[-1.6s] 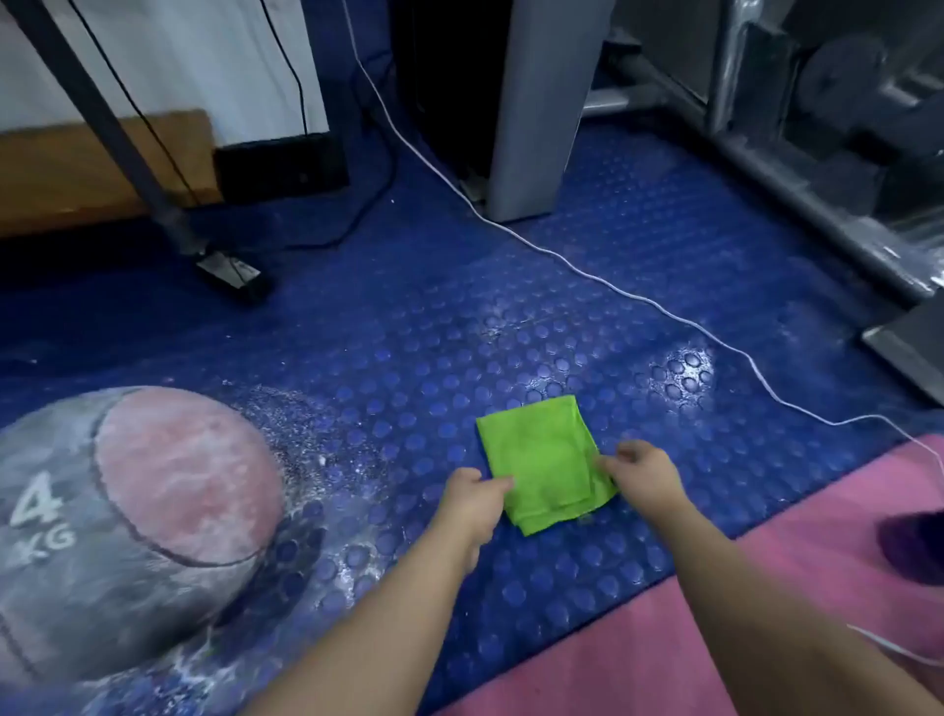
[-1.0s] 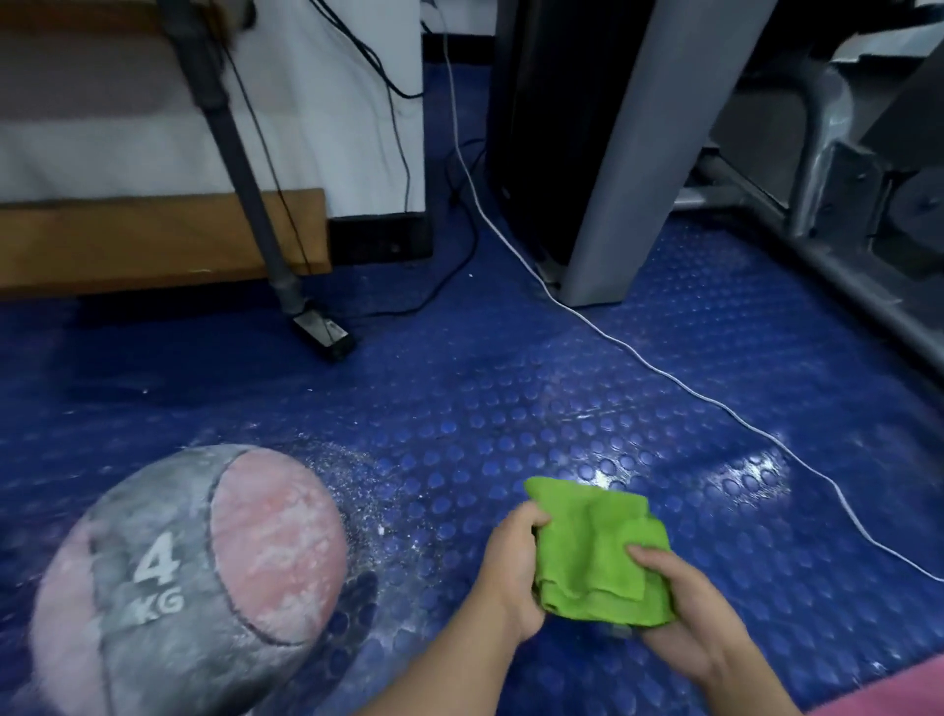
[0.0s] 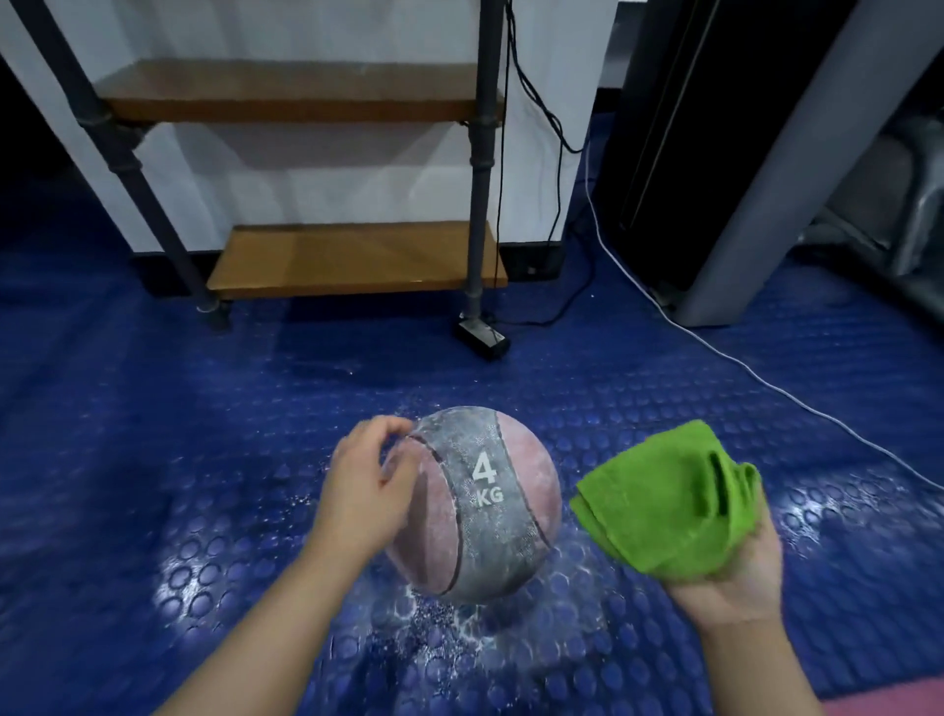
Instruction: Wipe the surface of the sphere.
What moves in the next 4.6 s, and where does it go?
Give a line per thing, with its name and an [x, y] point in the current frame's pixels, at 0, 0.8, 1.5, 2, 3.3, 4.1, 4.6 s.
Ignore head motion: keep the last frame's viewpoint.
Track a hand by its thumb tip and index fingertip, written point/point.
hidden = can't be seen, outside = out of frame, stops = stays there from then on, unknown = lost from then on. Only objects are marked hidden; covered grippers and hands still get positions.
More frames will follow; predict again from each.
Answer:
green microfiber towel: hidden [540, 461] [532, 481] [472, 464] [468, 453] [467, 476] [493, 458]
red and black 4 kg medicine ball: [468, 504] [463, 502] [460, 509] [455, 505] stops

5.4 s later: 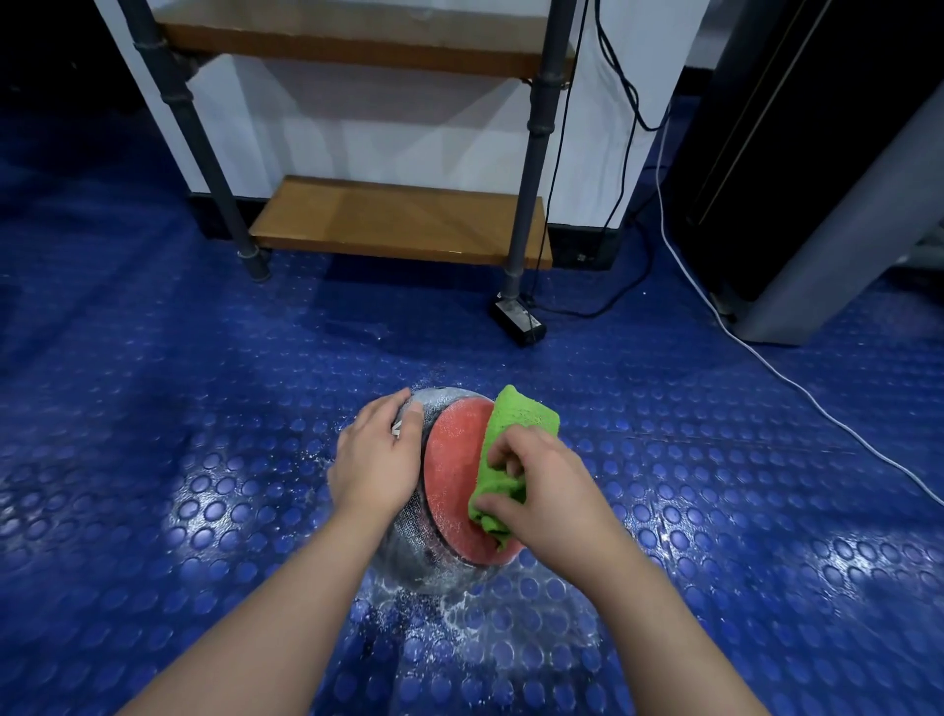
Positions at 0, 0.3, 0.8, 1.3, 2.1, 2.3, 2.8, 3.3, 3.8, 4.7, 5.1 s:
green microfiber towel: [510, 455] [512, 468] [514, 448] [503, 438] [525, 501] [504, 462] [491, 480] [526, 467] [583, 490] [523, 414] [551, 479]
red and black 4 kg medicine ball: [450, 490] [447, 488] [452, 488] [453, 489] [450, 483] [449, 484] [448, 488] [434, 492] [503, 518] [477, 490] [479, 490]
left hand: [412, 397]/[408, 385] [406, 396]/[404, 385] [419, 403]/[408, 388] [419, 405]/[413, 388] [422, 390]/[419, 380] [415, 395]/[413, 384] [397, 400]/[397, 387] [376, 417]/[386, 428] [428, 453]/[460, 469] [415, 419]/[425, 404] [411, 416]/[422, 399]
right hand: [474, 489]/[491, 462] [469, 559]/[494, 552] [519, 409]/[519, 395] [460, 403]/[463, 382] [530, 505]/[530, 447] [473, 453]/[474, 401] [471, 504]/[469, 450] [527, 421]/[509, 414] [572, 431]/[557, 416] [526, 407]/[525, 383] [559, 454]/[556, 419]

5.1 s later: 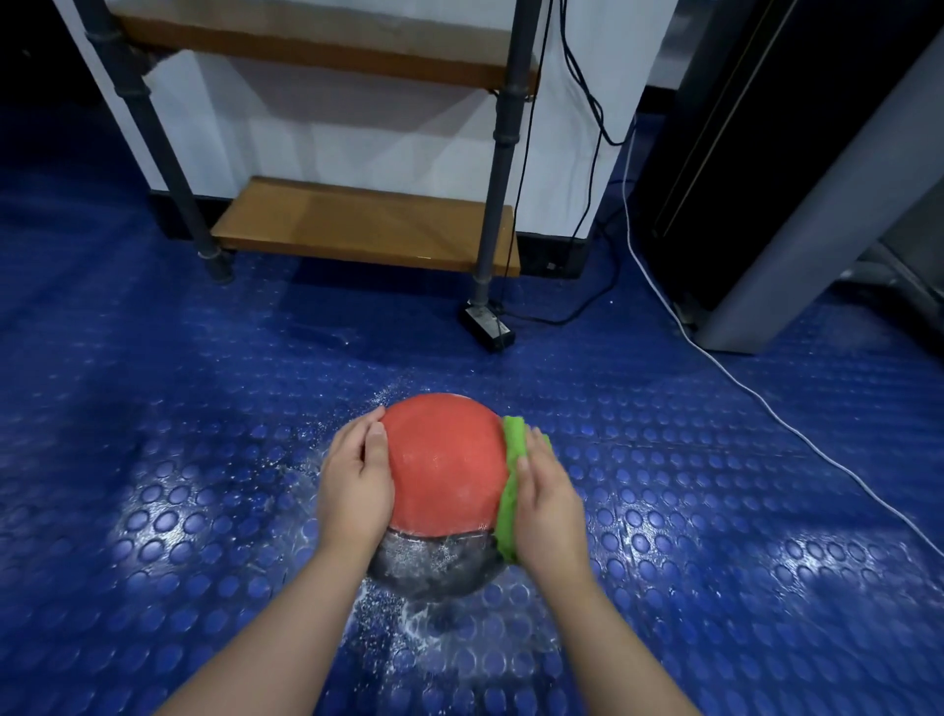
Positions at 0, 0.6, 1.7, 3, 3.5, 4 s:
green microfiber towel: [512, 484] [500, 503] [519, 493] [494, 492] [480, 498] [486, 471]
left hand: [371, 421]/[384, 405] [401, 422]/[382, 406] [400, 425]/[397, 415] [399, 418]/[411, 395] [390, 425]/[397, 401] [392, 446]/[401, 418]
right hand: [520, 459]/[518, 425] [500, 484]/[515, 433] [518, 451]/[512, 427] [490, 505]/[499, 450] [481, 515]/[481, 460] [484, 460]/[487, 423]

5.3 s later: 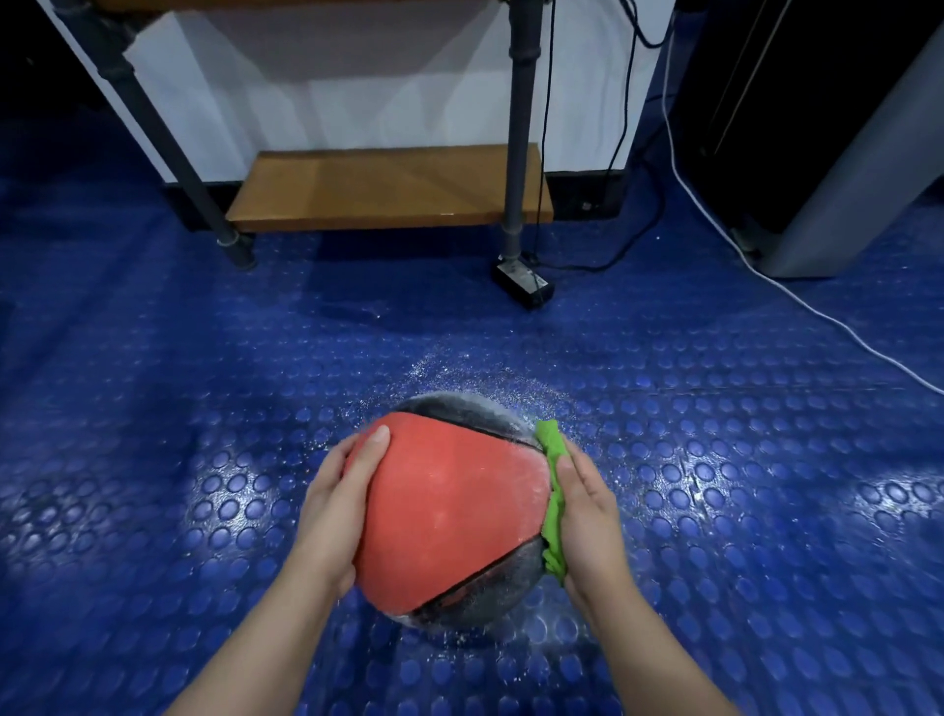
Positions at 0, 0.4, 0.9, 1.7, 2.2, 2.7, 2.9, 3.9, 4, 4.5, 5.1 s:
green microfiber towel: [552, 495] [603, 465] [512, 423] [554, 393] [567, 406] [570, 410] [557, 429] [565, 445] [546, 445] [565, 516] [536, 424]
red and black 4 kg medicine ball: [454, 509] [513, 480] [491, 474] [513, 475] [516, 472] [517, 468] [514, 475] [467, 486] [449, 488] [468, 511] [508, 479]
left hand: [383, 432]/[382, 428] [450, 400]/[465, 415] [460, 415]/[467, 378] [515, 417]/[511, 381] [512, 410]/[509, 378] [507, 413]/[500, 377] [494, 419]/[495, 383] [381, 450]/[392, 414] [365, 429]/[366, 411] [391, 433]/[401, 412] [482, 411]/[483, 374]
right hand: [559, 457]/[547, 430] [605, 418]/[596, 393] [501, 436]/[490, 396] [543, 401]/[538, 364] [563, 403]/[555, 369] [573, 387]/[570, 356] [554, 431]/[543, 384] [563, 405]/[543, 397] [545, 408]/[522, 398] [579, 476]/[574, 442] [527, 432]/[512, 395]

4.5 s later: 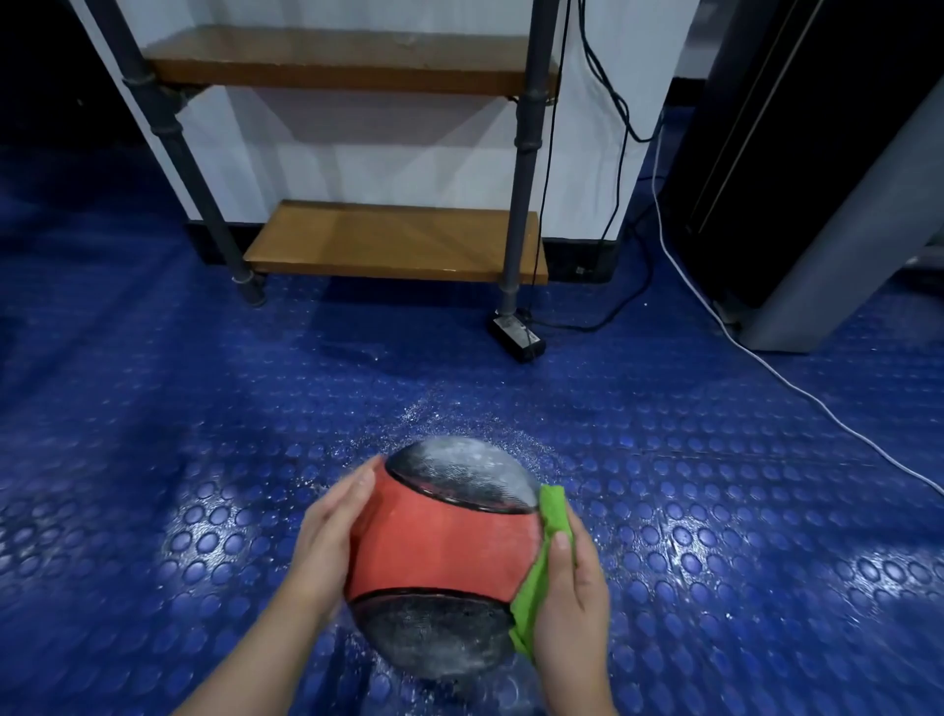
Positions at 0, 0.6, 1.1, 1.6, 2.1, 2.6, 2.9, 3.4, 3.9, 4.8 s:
green microfiber towel: [540, 568] [516, 474] [567, 499] [550, 488] [573, 500] [489, 503] [512, 513] [516, 495] [507, 475] [533, 485]
red and black 4 kg medicine ball: [445, 557] [486, 527] [512, 544] [489, 540] [490, 528] [460, 535] [460, 534] [460, 529] [456, 532] [431, 526]
left hand: [379, 474]/[390, 453] [467, 459]/[470, 423] [506, 485]/[503, 442] [462, 484]/[462, 441] [473, 467]/[475, 429] [411, 474]/[420, 436] [419, 468]/[430, 435] [423, 461]/[434, 428] [407, 472]/[420, 441] [361, 485]/[338, 464]
right hand: [555, 528]/[552, 494] [508, 482]/[496, 445] [568, 491]/[558, 451] [550, 469]/[547, 431] [579, 461]/[577, 435] [489, 522]/[477, 474] [510, 536]/[507, 484] [517, 474]/[516, 437] [511, 465]/[499, 426] [534, 446]/[514, 439]

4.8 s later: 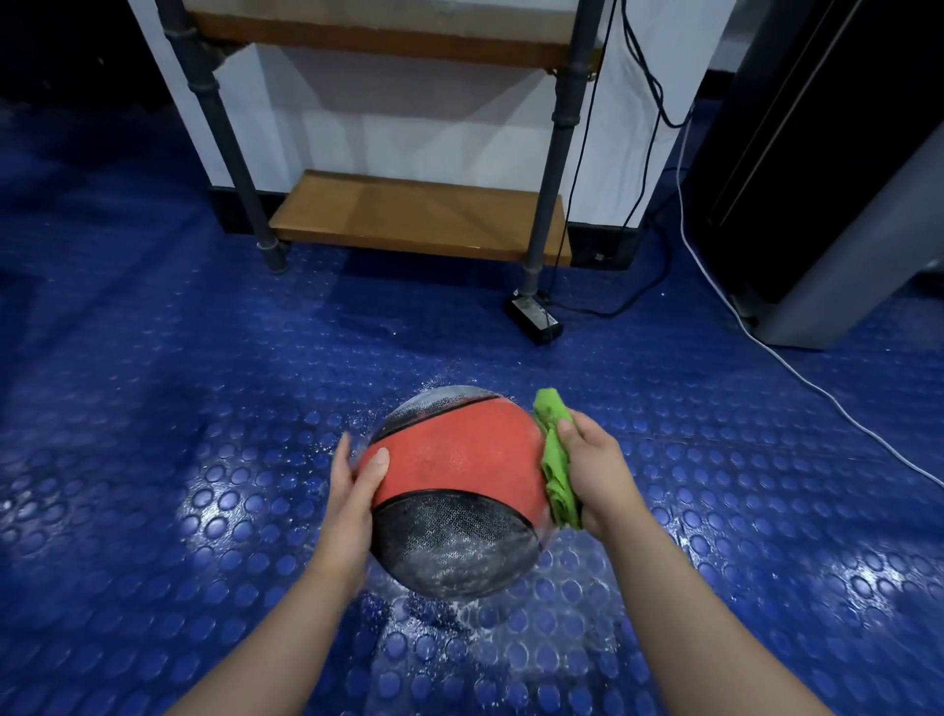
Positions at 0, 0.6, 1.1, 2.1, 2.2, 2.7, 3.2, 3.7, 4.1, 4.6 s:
green microfiber towel: [556, 458] [602, 527] [577, 513] [554, 479] [552, 478] [544, 479] [549, 459] [557, 477] [539, 453] [553, 469]
red and black 4 kg medicine ball: [456, 492] [502, 522] [513, 525] [496, 522] [496, 522] [497, 516] [494, 500] [491, 495] [495, 495] [490, 486]
left hand: [391, 446]/[364, 429] [430, 451]/[446, 458] [479, 456]/[464, 412] [502, 470]/[497, 425] [502, 469]/[497, 426] [511, 458]/[508, 421] [505, 425]/[499, 390] [497, 416]/[491, 383] [496, 420]/[491, 387] [479, 402]/[478, 377]
right hand: [558, 420]/[538, 412] [610, 492]/[599, 460] [569, 496]/[586, 437] [564, 426]/[545, 403] [566, 421]/[544, 401] [549, 418]/[532, 399] [553, 407]/[547, 383] [548, 466]/[570, 416] [538, 441]/[541, 400] [562, 455]/[566, 414]

